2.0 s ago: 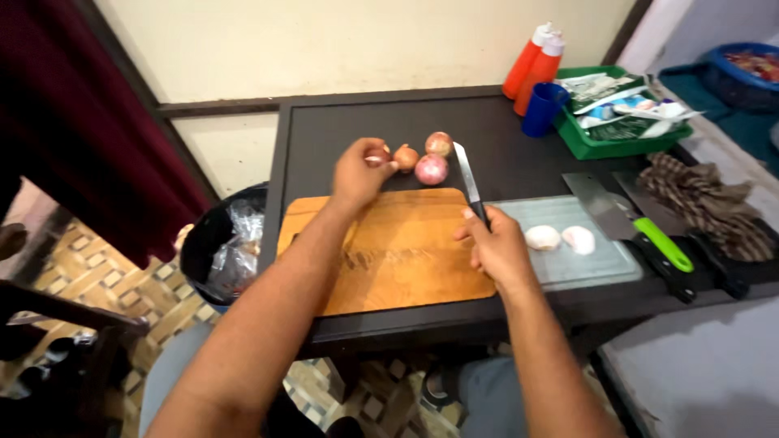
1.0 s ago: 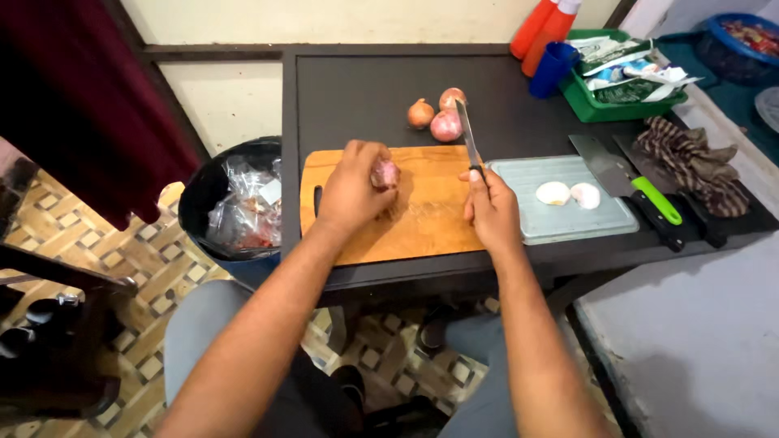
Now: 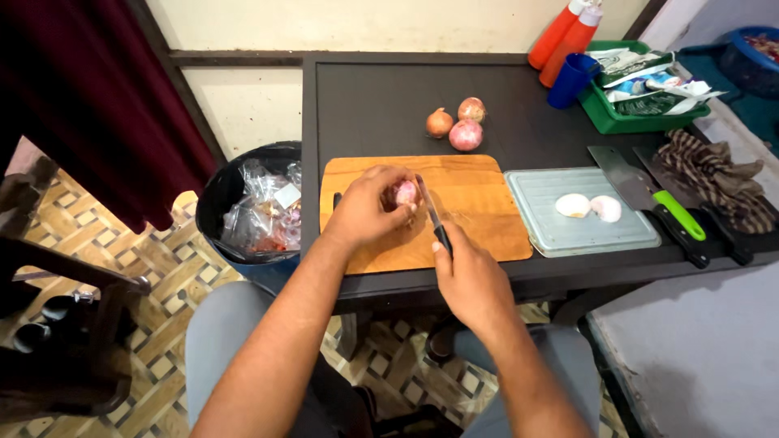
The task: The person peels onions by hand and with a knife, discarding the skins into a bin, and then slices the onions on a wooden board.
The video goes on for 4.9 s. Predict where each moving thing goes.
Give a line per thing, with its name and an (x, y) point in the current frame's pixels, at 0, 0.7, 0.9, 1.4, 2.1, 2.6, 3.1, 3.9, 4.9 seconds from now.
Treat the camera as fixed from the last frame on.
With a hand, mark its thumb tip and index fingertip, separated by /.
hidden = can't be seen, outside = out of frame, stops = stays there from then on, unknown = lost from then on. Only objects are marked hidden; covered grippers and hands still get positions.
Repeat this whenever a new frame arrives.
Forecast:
small red onion: (404, 193) (403, 194) (404, 196) (396, 190) (354, 171) (248, 148) (258, 147) (217, 166) hidden
black-handled knife: (433, 217) (426, 219) (422, 217) (459, 201) (417, 168) (275, 93) (291, 90) (250, 108) (232, 176)
left hand: (407, 209)/(408, 176) (406, 211)/(408, 178) (405, 213)/(407, 180) (402, 207)/(399, 170) (360, 189)/(355, 158) (266, 164)/(242, 130) (274, 164)/(256, 126) (231, 162)/(200, 156) (251, 169)/(272, 164)
right hand: (438, 244)/(445, 223) (430, 242)/(436, 227) (425, 241)/(428, 211) (465, 235)/(469, 220) (419, 206)/(430, 201) (276, 120)/(282, 136) (286, 137)/(286, 136) (253, 134)/(263, 133) (82, 235)/(55, 240)

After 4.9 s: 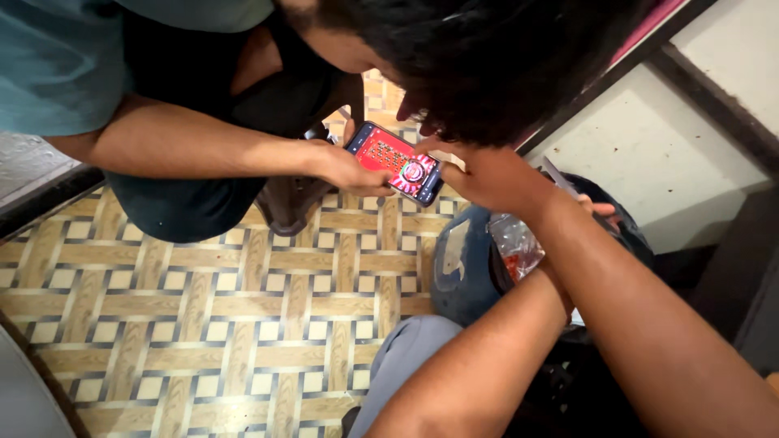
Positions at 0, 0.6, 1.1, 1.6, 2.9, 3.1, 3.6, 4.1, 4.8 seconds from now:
black-handled knife: (560, 180) (546, 173) (552, 175) hidden hidden hidden hidden hidden (496, 144)
left hand: (589, 198)/(612, 212) (575, 192)/(599, 201) (581, 198)/(605, 205) (575, 197)/(601, 202) (590, 208)/(601, 210) (569, 202)/(596, 201) (573, 200)/(602, 203) (591, 196)/(605, 216) (559, 176)/(566, 179)
right hand: (442, 167)/(418, 147) (434, 156)/(418, 150) (435, 145)/(421, 140) (431, 139)/(418, 133) (446, 143)/(431, 144) (448, 141)/(434, 143) (444, 142)/(430, 143) (430, 142)/(410, 137) (512, 63)/(501, 40)

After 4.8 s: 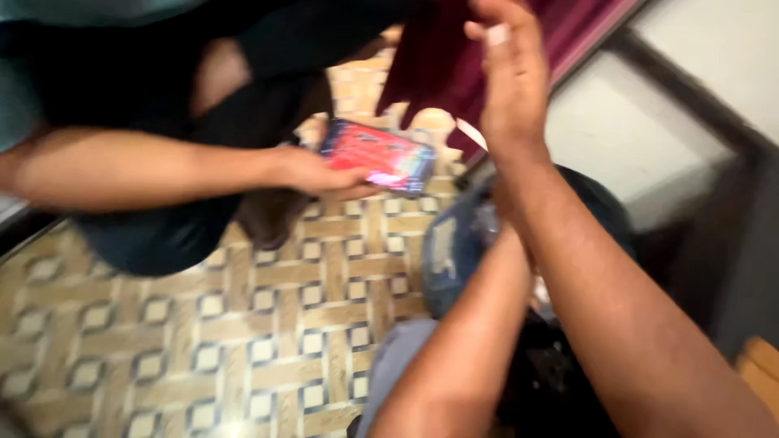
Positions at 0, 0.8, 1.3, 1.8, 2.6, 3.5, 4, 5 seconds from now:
small red onion: hidden outside outside (757, 202) (709, 194) (704, 213) (689, 201) (656, 165)
black-handled knife: (475, 136) outside outside outside outside (754, 186) (773, 177) (768, 178)
left hand: (539, 165)/(546, 168) outside outside (752, 238)/outside (709, 228)/(727, 169) (685, 241)/(736, 199) (688, 228)/(703, 176) (656, 161)/(658, 162)
right hand: (489, 54)/(476, 31) outside outside outside (762, 209)/(761, 213) (719, 216)/(721, 216) (724, 218)/(730, 216) (728, 216)/(733, 213)

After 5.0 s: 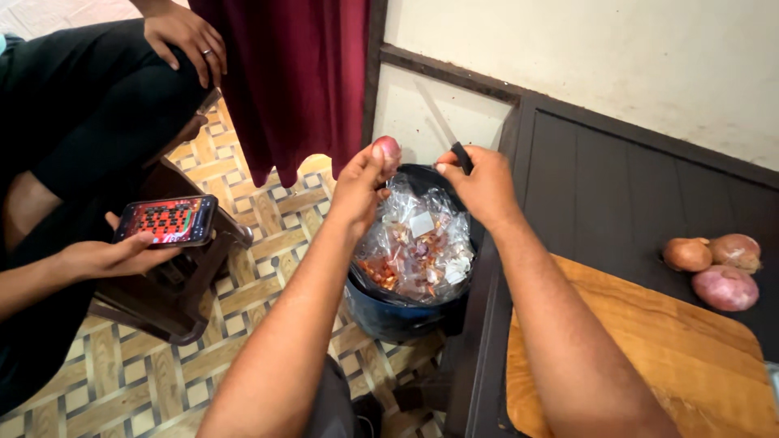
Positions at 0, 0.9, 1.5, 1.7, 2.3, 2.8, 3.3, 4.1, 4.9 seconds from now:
small red onion: (386, 152) (404, 170) (406, 164) (440, 184) (606, 345) (615, 347) (615, 347) (607, 346) (603, 335)
black-handled knife: (446, 131) (413, 146) (563, 73) (751, 69) (680, 415) (645, 389) (637, 384) (624, 385) (640, 432)
left hand: (378, 150)/(390, 149) (399, 156)/(405, 178) (412, 170)/(407, 160) (448, 202)/(440, 169) (602, 371)/(626, 318) (609, 379)/(633, 332) (612, 378)/(630, 331) (606, 375)/(616, 328) (604, 364)/(608, 312)
right hand: (441, 167)/(444, 163) (421, 177)/(431, 169) (532, 96)/(520, 94) (774, 97)/(683, 85) outside/(707, 429) outside/(656, 393) outside/(650, 387) (627, 426)/(638, 379) outside

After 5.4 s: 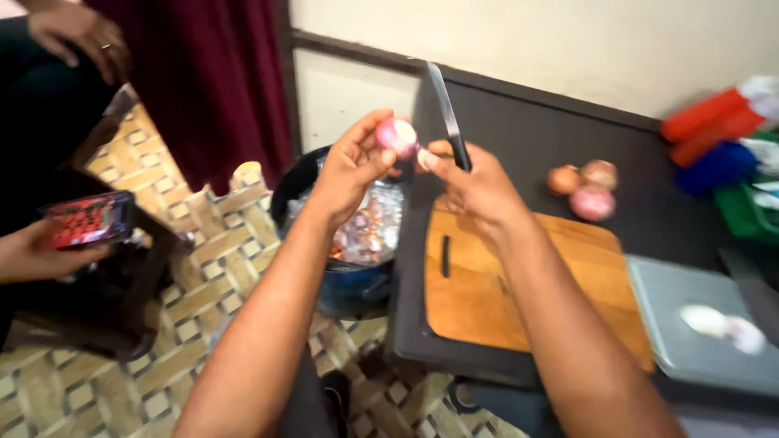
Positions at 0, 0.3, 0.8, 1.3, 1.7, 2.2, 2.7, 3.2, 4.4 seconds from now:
small red onion: (396, 136) (335, 114) (337, 139) (338, 134) (330, 129) (337, 146) (343, 146) (338, 140) (348, 152)
black-handled knife: (449, 119) (387, 82) (370, 98) (368, 95) (377, 95) (372, 105) (375, 106) (375, 116) (356, 119)
left hand: (394, 157)/(390, 114) (328, 123)/(325, 97) (353, 156)/(331, 121) (358, 151)/(329, 116) (337, 141)/(316, 115) (354, 162)/(332, 130) (361, 165)/(335, 130) (341, 145)/(329, 125) (362, 167)/(338, 144)
right hand: (432, 160)/(432, 155) (374, 131)/(382, 124) (359, 129)/(365, 137) (356, 140)/(359, 130) (363, 140)/(366, 128) (360, 138)/(365, 139) (364, 147)/(368, 138) (372, 154)/(377, 145) (347, 151)/(356, 142)

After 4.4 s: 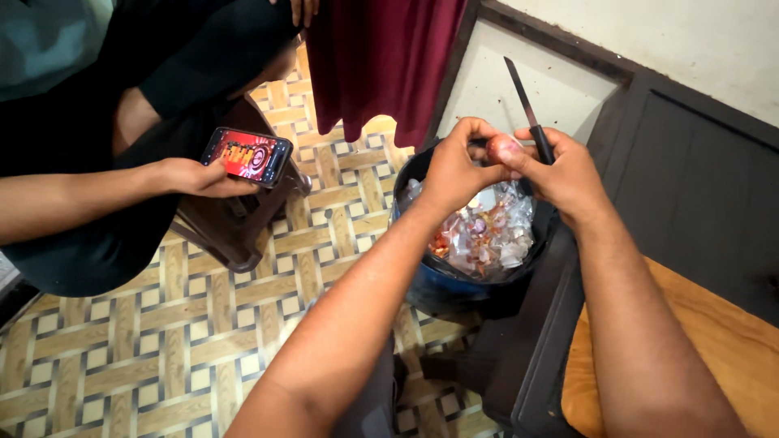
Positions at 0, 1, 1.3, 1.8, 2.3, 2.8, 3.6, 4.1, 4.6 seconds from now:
small red onion: (504, 150) (503, 151) (507, 148) (497, 137) (488, 133) (528, 166) (475, 152) stops
black-handled knife: (529, 112) (534, 108) (538, 107) (554, 105) (508, 136) hidden hidden hidden hidden
left hand: (516, 173)/(495, 137) (516, 170)/(491, 144) (518, 171)/(492, 136) (508, 149)/(483, 126) (492, 126)/(500, 133) (530, 163)/(515, 168) (278, 179)/(298, 171) stops
right hand: (507, 150)/(516, 138) (506, 154)/(518, 134) (508, 152)/(523, 131) (567, 120)/(546, 127) (508, 157)/(522, 146) (267, 212)/(252, 134) (290, 201)/(275, 150) stops

